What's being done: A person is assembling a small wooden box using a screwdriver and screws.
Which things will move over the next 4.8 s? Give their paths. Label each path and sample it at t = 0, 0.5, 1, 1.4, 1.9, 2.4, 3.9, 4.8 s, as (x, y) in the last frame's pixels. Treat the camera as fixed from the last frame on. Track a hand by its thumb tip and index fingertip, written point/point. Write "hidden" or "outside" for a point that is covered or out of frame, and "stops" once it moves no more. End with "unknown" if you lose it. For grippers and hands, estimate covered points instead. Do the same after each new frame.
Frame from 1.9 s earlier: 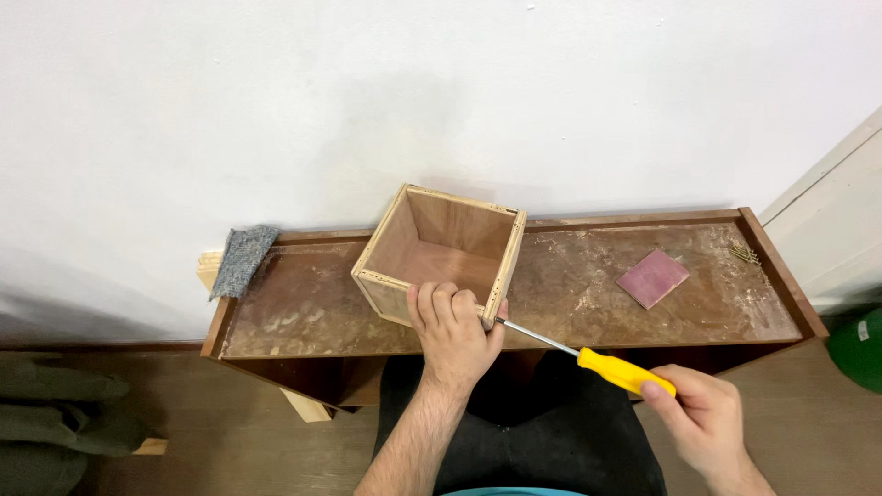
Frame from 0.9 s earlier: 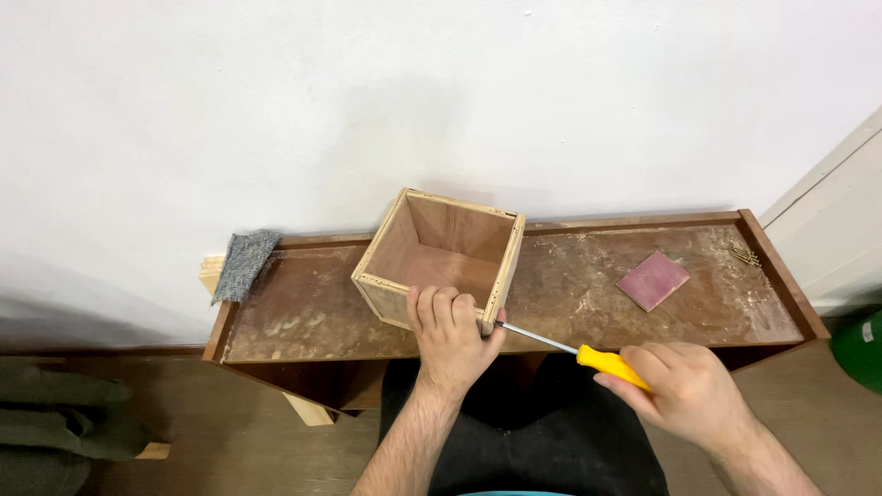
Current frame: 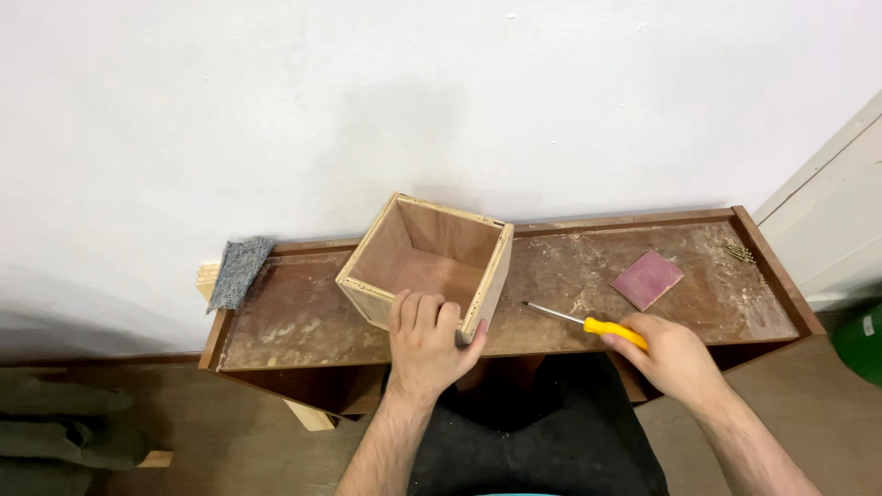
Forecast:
small open wooden box: (429, 266) (409, 280) stops
yellow-handled screwdriver: (595, 325) (587, 310) (596, 299) stops
left hand: (479, 317)/(452, 324) (440, 338)/(414, 327) (430, 251)/(407, 224) (433, 252)/(410, 210) (457, 240)/(446, 214) (485, 276)/(475, 225) (500, 269)/(482, 250) (500, 270)/(483, 250)
right hand: (605, 338)/(618, 334) (596, 332)/(602, 309) (632, 291)/(646, 282) (735, 264)/(742, 253) (725, 258)/(723, 265) (666, 244)/(670, 250) (510, 272)/(510, 253) (508, 268)/(506, 258)

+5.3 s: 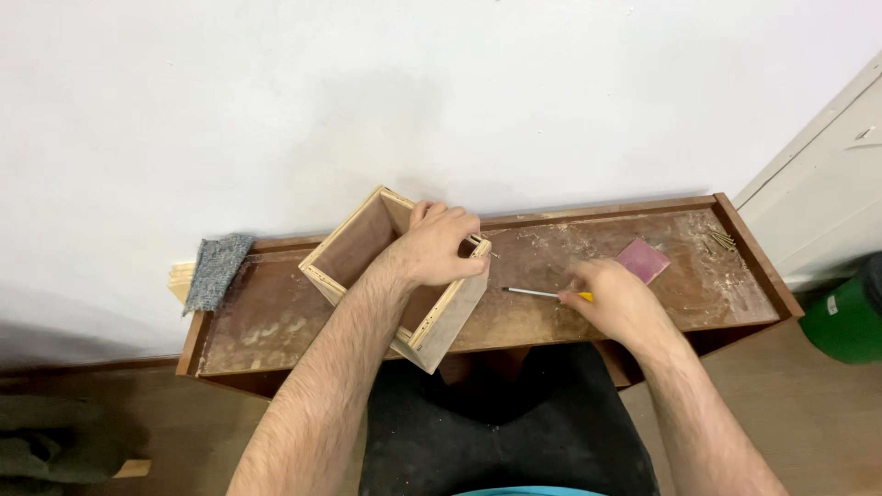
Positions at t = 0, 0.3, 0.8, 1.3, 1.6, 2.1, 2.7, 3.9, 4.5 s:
right hand: (565, 301)/(567, 279) (591, 312)/(599, 293) (601, 318)/(606, 293) (600, 321)/(606, 296) (599, 322)/(606, 297) (595, 326)/(604, 301) (605, 331)/(611, 301) (609, 342)/(621, 305) (615, 343)/(623, 314)

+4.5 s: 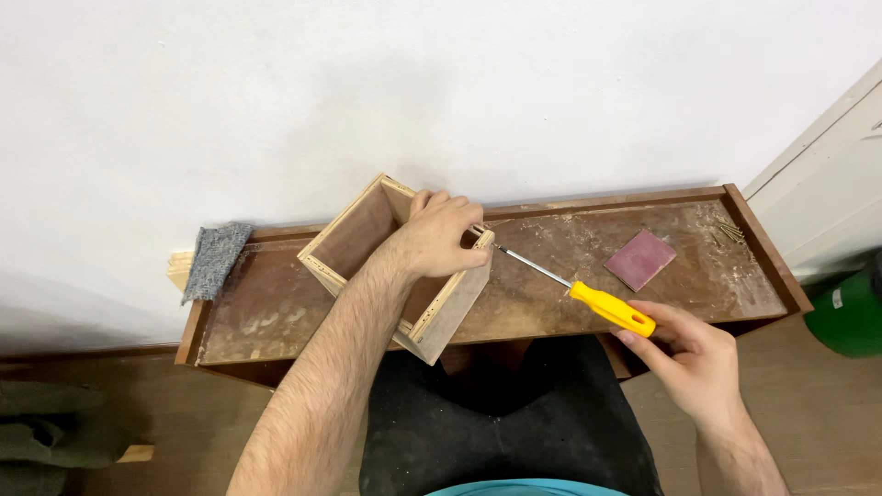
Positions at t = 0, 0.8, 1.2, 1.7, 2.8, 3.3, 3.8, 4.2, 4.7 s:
right hand: (623, 336)/(632, 307) (625, 315)/(610, 348) (624, 327)/(622, 315) (620, 330)/(633, 306) (619, 328)/(628, 304) (614, 329)/(625, 302) (603, 336)/(617, 300) (624, 306)/(616, 310) (616, 324)/(625, 312)

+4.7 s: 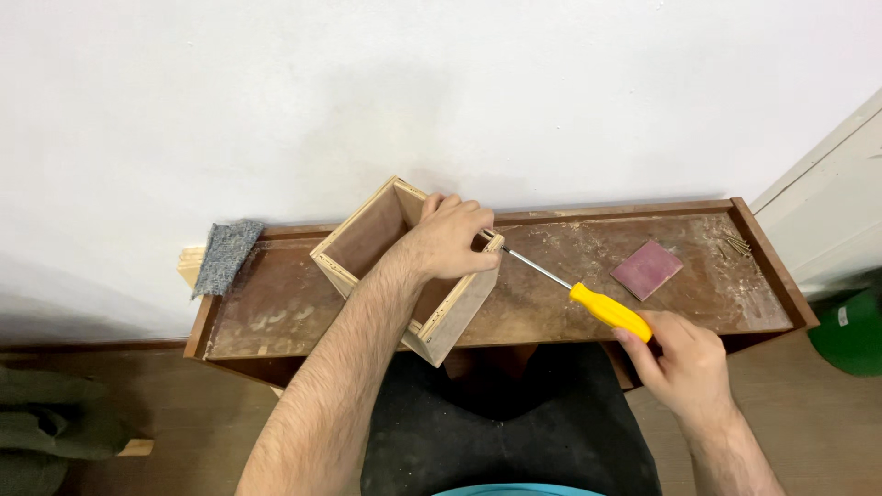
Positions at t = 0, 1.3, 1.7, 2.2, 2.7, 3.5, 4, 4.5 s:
left hand: (491, 255)/(479, 243) (501, 262)/(485, 239) (501, 260)/(484, 238) (499, 245)/(477, 226) (501, 243)/(478, 228) (505, 252)/(481, 235) stops
right hand: (624, 331)/(632, 319) (623, 304)/(624, 339) (606, 314)/(624, 313) (602, 305)/(617, 286) (729, 260)/(737, 261) (510, 267)/(509, 260) (505, 257)/(501, 254) (508, 260)/(505, 261)

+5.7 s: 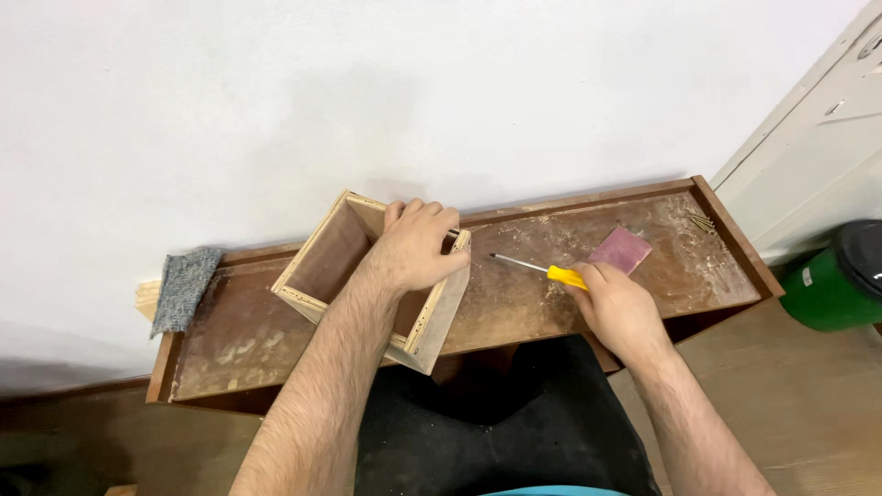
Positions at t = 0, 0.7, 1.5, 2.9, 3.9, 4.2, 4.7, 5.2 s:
yellow-handled screwdriver: (558, 274) (557, 296) (554, 298) (554, 297) (550, 298) (549, 303) (545, 306) (547, 298)
right hand: (573, 293)/(575, 271) (573, 317)/(576, 289) (580, 320)/(583, 295) (585, 321)/(589, 292) (594, 307)/(576, 304) (567, 317)/(575, 306) (562, 328)/(566, 305) (560, 318)/(565, 294)

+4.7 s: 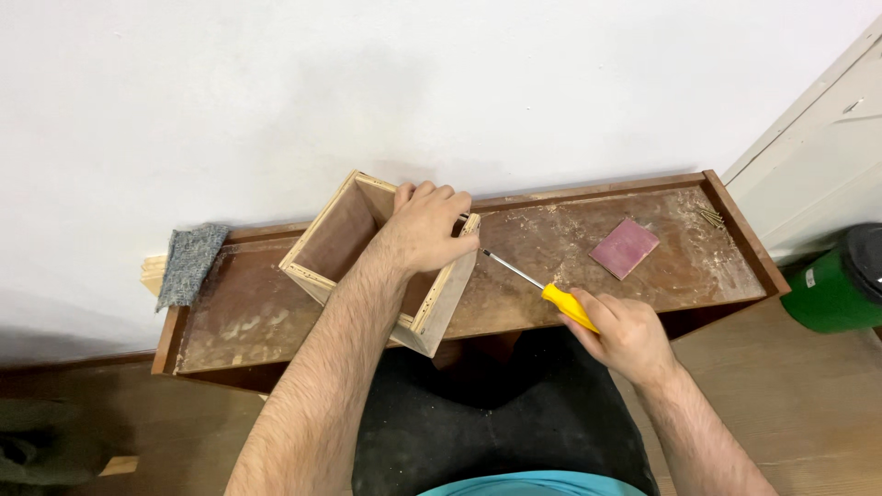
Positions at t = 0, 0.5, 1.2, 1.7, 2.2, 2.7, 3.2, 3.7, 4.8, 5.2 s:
yellow-handled screwdriver: (553, 293) (555, 285) (554, 281) (552, 280) (553, 276) (552, 277) (554, 275) (551, 276) stops
right hand: (569, 315)/(573, 293) (567, 306)/(573, 282) (557, 295)/(568, 282) (560, 295)/(564, 276) (556, 289)/(562, 269) (551, 291)/(562, 273) (555, 293)/(561, 272) (548, 282)/(550, 282) (543, 282)/(549, 297) (547, 292)/(552, 289)

